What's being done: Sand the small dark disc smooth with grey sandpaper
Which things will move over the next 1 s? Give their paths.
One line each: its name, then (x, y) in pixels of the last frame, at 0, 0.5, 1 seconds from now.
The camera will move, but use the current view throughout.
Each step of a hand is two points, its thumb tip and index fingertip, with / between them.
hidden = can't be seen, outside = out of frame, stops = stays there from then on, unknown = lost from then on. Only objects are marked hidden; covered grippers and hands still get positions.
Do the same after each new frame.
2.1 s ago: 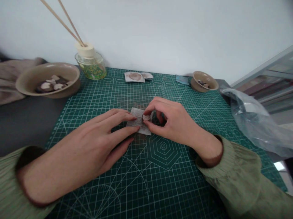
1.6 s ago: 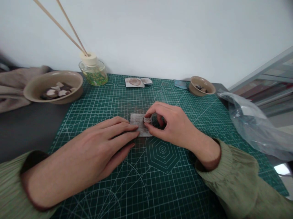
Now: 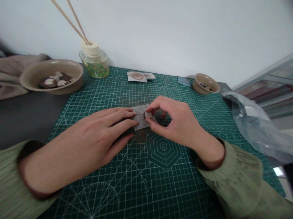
left hand: (132, 136)/(139, 126) (131, 137)/(148, 117) (130, 139)/(151, 117)

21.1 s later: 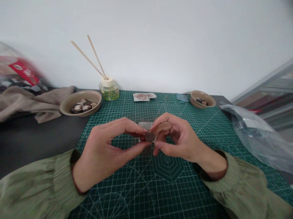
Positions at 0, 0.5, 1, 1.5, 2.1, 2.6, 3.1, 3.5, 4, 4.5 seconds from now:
grey sandpaper piece: (147, 127) (147, 127) (147, 127) (147, 127) (147, 127) (147, 127) (147, 127) (147, 127) (147, 134) (147, 134)
left hand: (148, 139)/(146, 139) (145, 140)/(147, 140) (146, 141)/(147, 139) (153, 140)/(144, 134) (157, 144)/(144, 138) (155, 143)/(146, 136) (149, 139)/(145, 134) (148, 138)/(147, 130) (143, 142)/(150, 131) (143, 143)/(148, 129)
right hand: (151, 166)/(151, 132) (149, 167)/(152, 136) (146, 164)/(151, 137) (141, 152)/(146, 131) (142, 146)/(144, 136) (142, 150)/(146, 135) (143, 152)/(146, 133) (143, 148)/(150, 137) (151, 137)/(148, 133) (150, 133)/(148, 131)

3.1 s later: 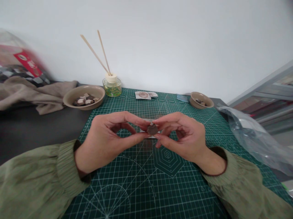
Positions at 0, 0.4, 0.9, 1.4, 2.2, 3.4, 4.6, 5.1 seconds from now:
left hand: (152, 132)/(148, 127) (151, 131)/(150, 124) (144, 137)/(151, 128) (144, 138)/(149, 126) (145, 139)/(150, 127) (143, 139)/(147, 129) stops
right hand: (146, 144)/(149, 125) (146, 140)/(153, 129) (151, 133)/(149, 130) (151, 130)/(149, 127) stops

